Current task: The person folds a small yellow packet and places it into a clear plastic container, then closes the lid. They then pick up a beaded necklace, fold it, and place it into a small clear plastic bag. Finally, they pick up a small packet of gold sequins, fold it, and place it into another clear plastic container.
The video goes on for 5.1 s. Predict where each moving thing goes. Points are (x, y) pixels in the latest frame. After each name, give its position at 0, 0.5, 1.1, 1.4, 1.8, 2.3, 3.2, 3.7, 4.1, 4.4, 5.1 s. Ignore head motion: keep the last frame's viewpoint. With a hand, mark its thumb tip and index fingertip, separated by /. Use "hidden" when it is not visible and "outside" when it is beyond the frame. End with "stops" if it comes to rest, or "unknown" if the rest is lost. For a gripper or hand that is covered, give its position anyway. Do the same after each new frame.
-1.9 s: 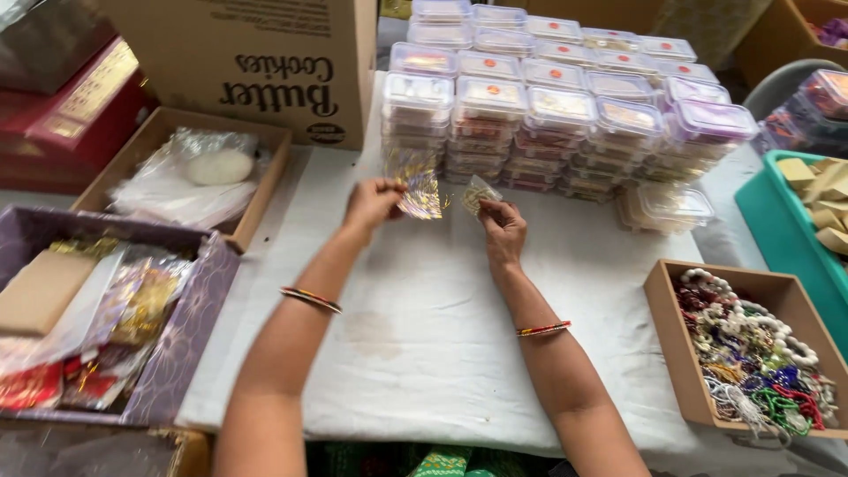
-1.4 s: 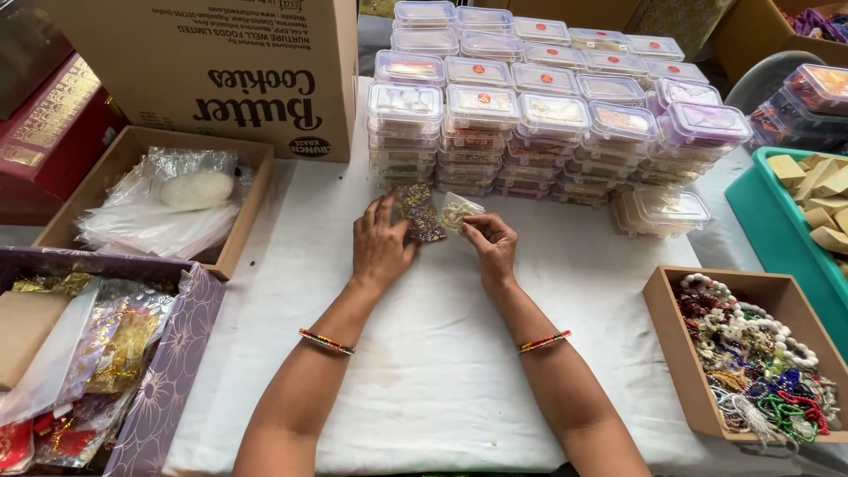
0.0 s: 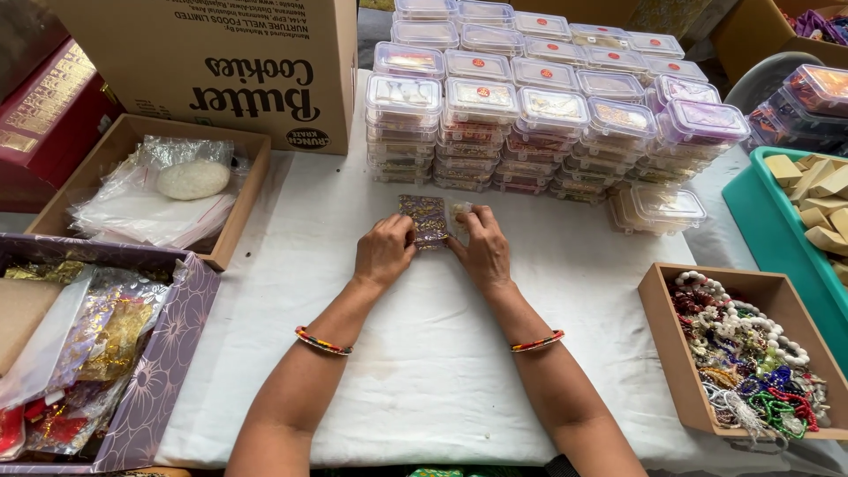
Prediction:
gold-patterned purple pouch: (424, 221) (430, 219) (417, 214) (422, 212) (417, 207) (418, 207) (417, 210) (425, 218) (435, 233) stops
small clear packet of white beads: (460, 213) (418, 261) (423, 248) (439, 231) hidden hidden hidden hidden hidden hidden hidden
left hand: (412, 241)/(409, 235) (407, 233)/(405, 231) (407, 229)/(405, 226) (412, 233)/(413, 228) (429, 243)/(427, 240) (426, 246)/(424, 241) (433, 231)/(422, 212) (438, 241)/(423, 207) (432, 252)/(421, 219) (429, 251)/(430, 247) (422, 251)/(423, 240)
right hand: (446, 238)/(460, 215) (430, 260)/(427, 238) (434, 251)/(435, 239) (449, 235)/(457, 225) (448, 235)/(462, 221) (440, 242)/(448, 212) (440, 238)/(454, 217) (437, 242)/(457, 212) (441, 254)/(450, 231) (442, 247)/(452, 237) (451, 248)/(453, 228)

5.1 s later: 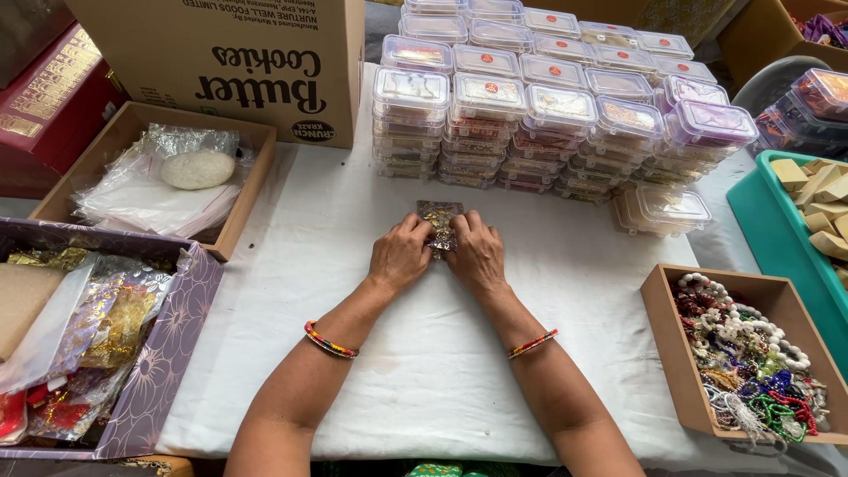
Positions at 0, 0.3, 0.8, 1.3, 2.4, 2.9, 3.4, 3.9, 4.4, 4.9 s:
left hand: (424, 246)/(425, 235) (422, 240)/(425, 236) (423, 245)/(429, 238) (432, 261)/(428, 232) (402, 233)/(408, 232) (417, 250)/(421, 235) (422, 244)/(427, 226) (429, 236)/(429, 226) (414, 241)/(417, 232) (420, 244)/(411, 240)
right hand: (453, 244)/(455, 223) (450, 237)/(451, 227) (452, 241)/(449, 227) (451, 268)/(446, 226) (457, 251)/(456, 245) (434, 265)/(442, 239) (450, 237)/(447, 229) (429, 254)/(434, 238) (436, 252)/(435, 243) (447, 244)/(441, 242)

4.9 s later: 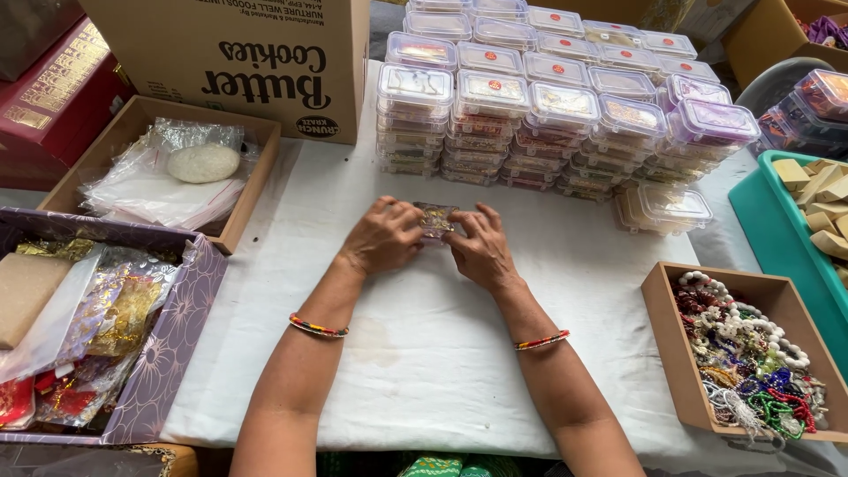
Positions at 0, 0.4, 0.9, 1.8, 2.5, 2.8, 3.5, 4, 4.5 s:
left hand: (422, 240)/(413, 235) (411, 241)/(407, 228) (409, 240)/(416, 231) (420, 243)/(421, 233) (419, 229)/(421, 230) (413, 234)/(418, 237) (419, 232)/(424, 233) (421, 230)/(424, 228) (420, 222)/(421, 226)
right hand: (449, 240)/(443, 238) (452, 242)/(447, 232) (443, 255)/(435, 230) (444, 239)/(443, 234) (451, 232)/(448, 214) (463, 240)/(459, 229) (439, 237)/(442, 231) (438, 234)/(438, 223) (442, 230)/(440, 224)

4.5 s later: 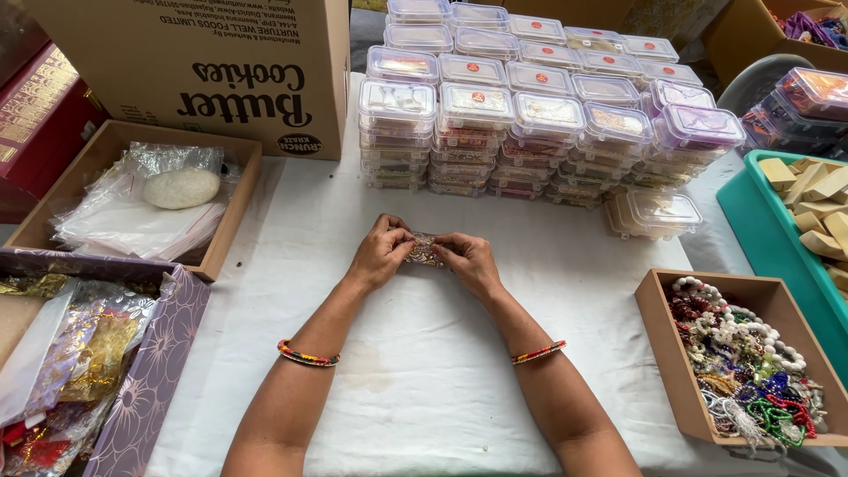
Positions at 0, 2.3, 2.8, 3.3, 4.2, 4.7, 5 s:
gold-patterned purple pouch: (424, 250) (428, 255) (430, 252) (432, 256) (474, 221) (421, 255) (421, 253)
right hand: (435, 248)/(433, 241) (433, 246)/(437, 237) (433, 243)/(438, 236) (436, 248)/(440, 238) (481, 221)/(500, 202) (430, 260)/(426, 259) (432, 259)/(428, 257)

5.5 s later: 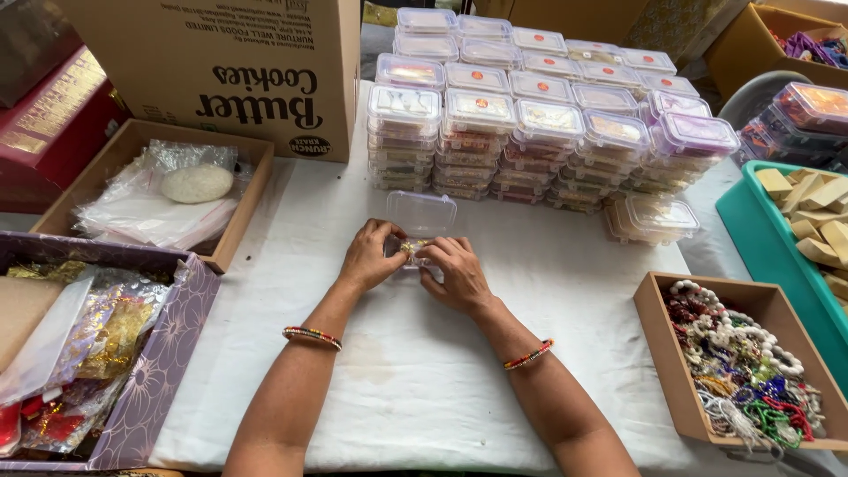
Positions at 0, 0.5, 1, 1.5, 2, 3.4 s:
clear hinged plastic container: (419, 233) (422, 238) (418, 252) (413, 242) (406, 245) (413, 234)
left hand: (406, 253)/(398, 236) (410, 260)/(399, 230) (412, 289)/(405, 238) (411, 264)/(404, 228) (414, 260)/(411, 231) (423, 256)/(410, 213)
right hand: (425, 271)/(421, 257) (438, 246)/(459, 210) (455, 230)/(448, 224) (421, 267)/(429, 227) (417, 265)/(414, 240) (430, 246)/(426, 227)

